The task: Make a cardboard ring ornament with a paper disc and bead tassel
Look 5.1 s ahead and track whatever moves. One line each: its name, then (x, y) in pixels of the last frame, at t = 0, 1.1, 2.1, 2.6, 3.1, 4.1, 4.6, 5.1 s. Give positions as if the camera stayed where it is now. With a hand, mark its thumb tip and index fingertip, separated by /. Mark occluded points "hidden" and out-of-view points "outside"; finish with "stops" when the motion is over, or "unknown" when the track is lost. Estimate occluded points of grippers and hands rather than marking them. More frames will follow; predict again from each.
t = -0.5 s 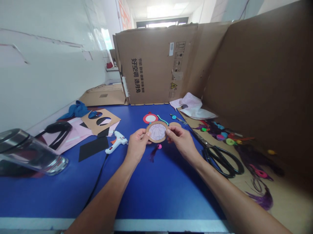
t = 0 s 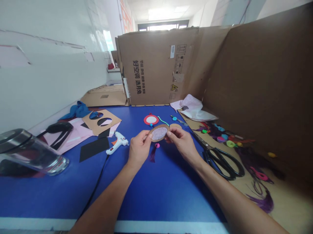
cardboard ring ornament with paper disc and bead tassel: (159, 134) (158, 134) (163, 139) (163, 140) (163, 140) (161, 139) (158, 136) (153, 131)
left hand: (152, 135)/(154, 135) (155, 133)/(153, 135) (159, 138)/(157, 140) (160, 138)/(158, 140) (159, 138)/(157, 140) (156, 138)/(155, 141) (152, 137)/(152, 138) (149, 131)/(145, 134)
right hand: (166, 132)/(165, 133) (166, 131)/(167, 135) (167, 131)/(169, 135) (168, 131)/(169, 136) (167, 132)/(168, 136) (170, 127)/(172, 136) (170, 127)/(171, 136) (166, 131)/(168, 138)

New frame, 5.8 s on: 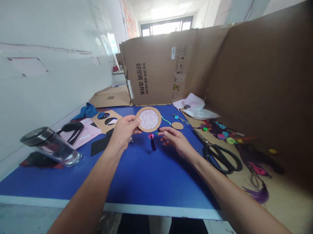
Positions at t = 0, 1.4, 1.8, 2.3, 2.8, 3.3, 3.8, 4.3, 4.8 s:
cardboard ring ornament with paper disc and bead tassel: (149, 120) (156, 118) (156, 118) (152, 117) (141, 112) (124, 105) (109, 104) (116, 111) (132, 128)
white hot glue gun: (131, 140) (131, 140) (131, 140) (131, 140) (131, 140) (131, 140) (126, 135) (154, 135) (175, 143)
left hand: (145, 119)/(141, 121) (153, 117)/(148, 120) (153, 117)/(148, 121) (148, 116)/(145, 119) (139, 113)/(133, 115) (119, 107)/(115, 109) (102, 105)/(99, 110) (109, 112)/(105, 115) (128, 128)/(124, 129)
right hand: (162, 132)/(160, 131) (164, 132)/(160, 134) (162, 136)/(159, 132) (164, 132)/(158, 131) (147, 150)/(146, 147) (117, 146)/(114, 146) (120, 143)/(123, 145) (149, 144)/(156, 142) (175, 153)/(179, 149)

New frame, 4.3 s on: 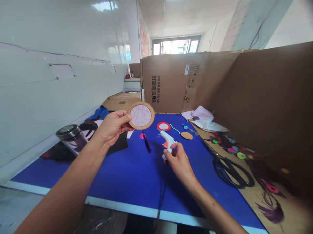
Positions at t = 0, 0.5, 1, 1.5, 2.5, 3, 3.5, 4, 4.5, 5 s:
cardboard ring ornament with paper disc and bead tassel: (141, 116) (150, 132) (149, 134) (151, 144) (154, 142) (154, 141) (155, 139) (158, 137) (157, 138) (152, 145)
white hot glue gun: (169, 141) (188, 151) (182, 160) (184, 164) stops
left hand: (136, 116)/(131, 118) (147, 132)/(142, 133) (146, 133)/(143, 133) (149, 143)/(145, 142) (151, 141)/(149, 140) (152, 141)/(149, 140) (151, 133)/(152, 138) (157, 150)/(150, 134) (152, 149)/(149, 134) (149, 150)/(149, 147)
right hand: (164, 149)/(170, 148) (187, 161)/(191, 157) (184, 167)/(186, 165) (166, 139)/(166, 135) (159, 139)/(158, 134) (159, 139)/(158, 134) (161, 136)/(160, 130) (164, 135)/(163, 129) (163, 137)/(163, 131) (158, 144)/(157, 138)

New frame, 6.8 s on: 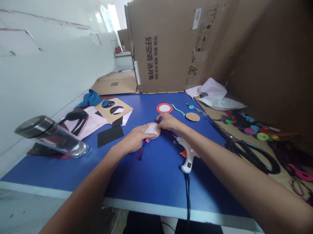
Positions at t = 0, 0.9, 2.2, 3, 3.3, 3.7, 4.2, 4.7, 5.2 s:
right hand: (160, 128)/(156, 121) (160, 129)/(156, 123) (162, 127)/(158, 127) (160, 126)/(157, 127) (161, 126)/(157, 126) (161, 126)/(157, 125) (159, 127)/(156, 127) (160, 128)/(157, 126) (164, 123)/(157, 123)

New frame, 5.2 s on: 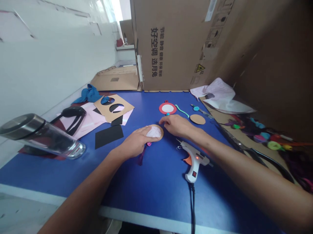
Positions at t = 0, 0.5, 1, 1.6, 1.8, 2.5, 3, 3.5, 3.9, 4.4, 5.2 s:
right hand: (167, 125)/(160, 124) (170, 128)/(159, 128) (169, 128)/(162, 130) (172, 134)/(163, 134) (172, 135)/(163, 136) (172, 135)/(165, 138) (171, 135)/(164, 137) (174, 126)/(166, 126) (168, 127)/(162, 126) (171, 137)/(161, 138) (166, 128)/(164, 130)

